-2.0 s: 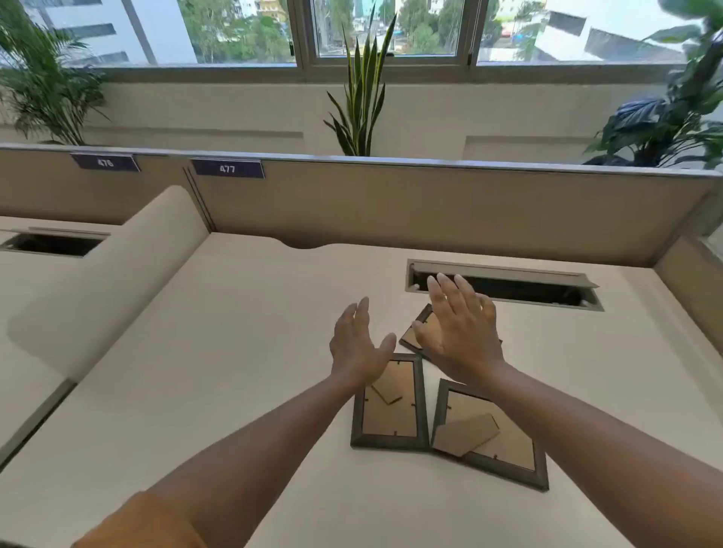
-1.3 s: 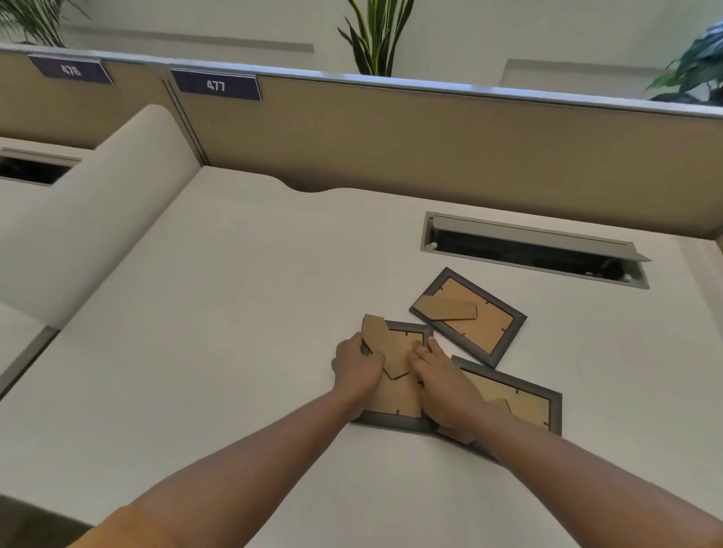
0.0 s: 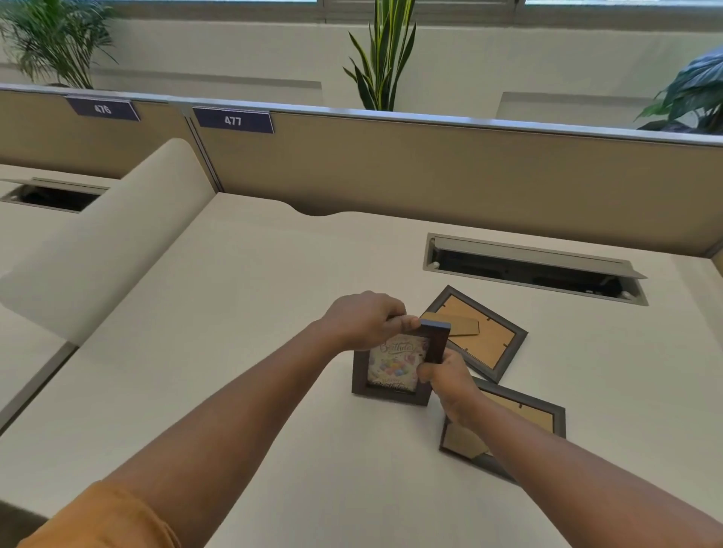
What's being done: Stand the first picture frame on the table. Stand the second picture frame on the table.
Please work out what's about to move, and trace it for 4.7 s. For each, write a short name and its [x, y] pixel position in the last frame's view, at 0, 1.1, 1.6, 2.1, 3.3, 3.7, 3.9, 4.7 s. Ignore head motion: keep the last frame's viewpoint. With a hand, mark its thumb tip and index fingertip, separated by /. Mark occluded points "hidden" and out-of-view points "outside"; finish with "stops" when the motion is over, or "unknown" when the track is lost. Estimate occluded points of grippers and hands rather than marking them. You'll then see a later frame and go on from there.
birthday picture frame: [398, 362] [382, 376] [389, 370] stops
donut picture frame: [505, 427] [505, 427] [499, 427] [500, 449] [494, 413] [481, 392] [479, 388] [475, 392]
left hand: [417, 315]/[392, 329] [408, 326]/[401, 321] [493, 464]/[478, 437] [457, 446]/[471, 422] [522, 347]/[501, 353] [488, 353]/[464, 356] [484, 348]/[460, 348] [475, 329]/[464, 310]
right hand: [419, 380]/[408, 353] [454, 374]/[453, 361] [524, 435]/[527, 403] [583, 457]/[574, 424] [511, 429]/[503, 405] [498, 403]/[493, 384] [494, 398]/[490, 378] [515, 363]/[512, 345]

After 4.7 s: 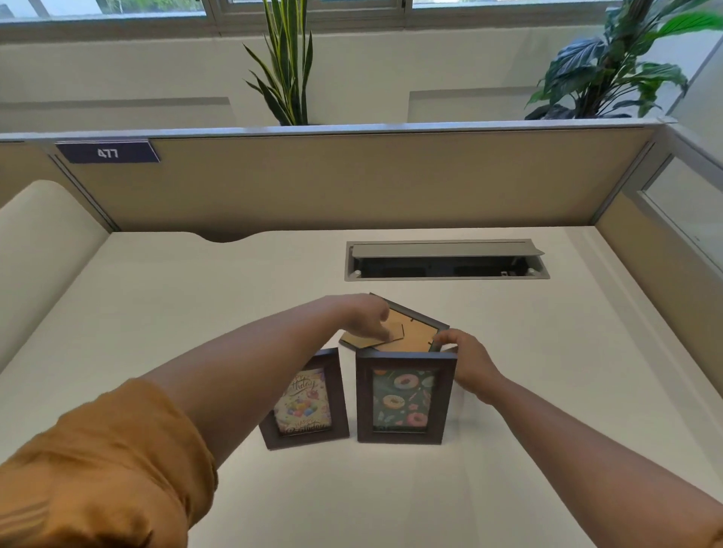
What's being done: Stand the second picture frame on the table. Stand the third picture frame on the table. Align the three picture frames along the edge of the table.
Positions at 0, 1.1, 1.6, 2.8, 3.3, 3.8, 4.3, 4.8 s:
birthday picture frame: [302, 400] [302, 400] [302, 400] [302, 400] [302, 400] [302, 400] [289, 413] [239, 369]
black picture frame with colorful flowers: [398, 331] [416, 307] [447, 307] [504, 390] [505, 392] [514, 381] stops
left hand: [392, 336]/[383, 317] [395, 303]/[418, 286] [458, 279]/[455, 281] [475, 356]/[478, 351] [477, 361]/[481, 353] [375, 330]/[385, 327] [297, 366]/[306, 353] [237, 304]/[251, 296]
right hand: [438, 360]/[433, 342] [436, 335]/[434, 286] [466, 314]/[461, 301] [528, 387]/[522, 381] [544, 385]/[544, 363] [398, 362]/[395, 344] [330, 372]/[331, 346] [275, 356]/[275, 332]

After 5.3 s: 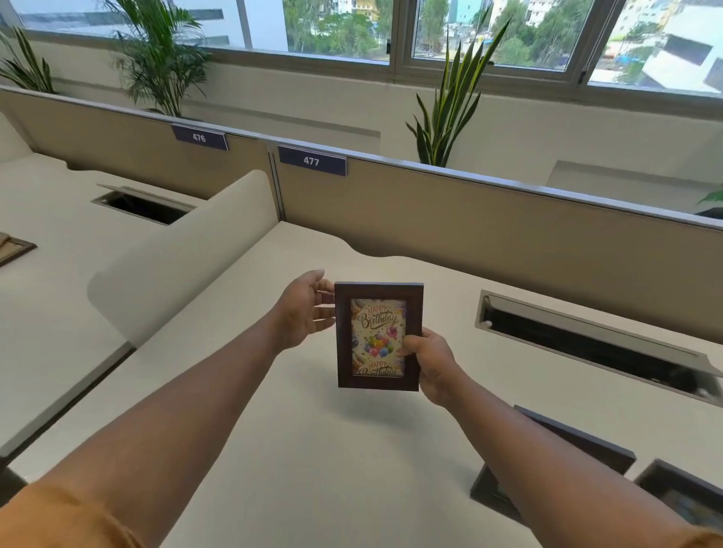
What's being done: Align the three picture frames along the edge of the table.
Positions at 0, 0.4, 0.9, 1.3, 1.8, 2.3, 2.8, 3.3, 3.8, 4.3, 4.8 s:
birthday picture frame: [378, 337] [354, 299] [325, 283] [318, 281] [315, 280] stops
donut picture frame: [556, 463] [556, 463] [556, 463] [556, 463] [556, 463] [556, 463] [556, 463] [556, 463] [545, 474] [508, 447] [459, 381]
left hand: [324, 273]/[338, 296] [317, 287]/[345, 293] [292, 278]/[314, 280] [286, 277]/[307, 279] [284, 275]/[306, 276] [271, 304]/[278, 307] [336, 378]/[345, 381] [427, 444]/[435, 456] [536, 425]/[522, 440] [501, 388]/[495, 401] [442, 332]/[436, 317]
right hand: [398, 353]/[391, 335] [370, 315]/[364, 300] [339, 295]/[333, 283] [332, 293]/[326, 280] [330, 293]/[324, 278] [356, 297]/[358, 289] [387, 378]/[385, 370] [456, 499]/[440, 483] [548, 539]/[543, 535] [513, 478]/[529, 462] [472, 391]/[470, 378]

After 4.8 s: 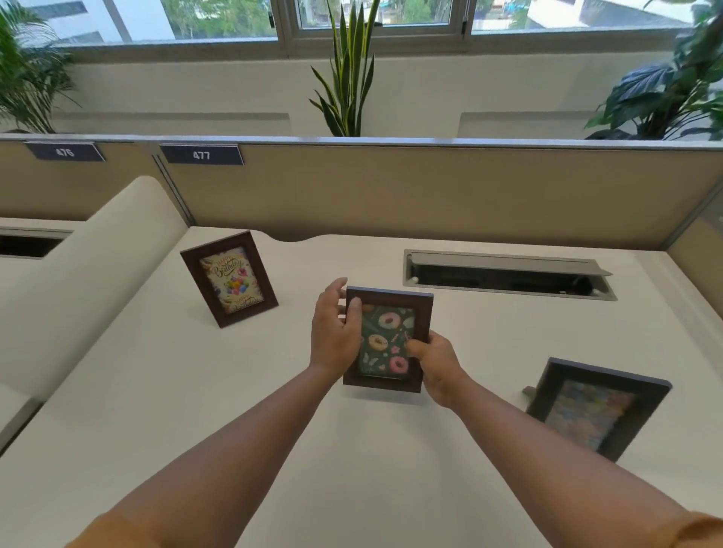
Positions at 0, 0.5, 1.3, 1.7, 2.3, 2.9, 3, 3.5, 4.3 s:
donut picture frame: [386, 341] [323, 287] [300, 262] stops
black picture frame with colorful flowers: [590, 412] [590, 412] [590, 412] [590, 412] [590, 412] [590, 412] [590, 412] [567, 409] [411, 325]
left hand: [358, 299]/[351, 287] [281, 253]/[287, 249] [256, 241]/[264, 227] [255, 241]/[262, 223] [343, 346]/[348, 339] [440, 414]/[442, 403] [468, 423]/[466, 408] [572, 406]/[559, 372] [388, 291]/[379, 261]
right hand: [401, 347]/[399, 335] [335, 290]/[332, 282] [313, 265]/[309, 258] [312, 262]/[311, 255] [373, 341]/[364, 327] [470, 446]/[453, 440] [496, 461]/[480, 457] [617, 454]/[633, 433] [428, 325]/[424, 314]

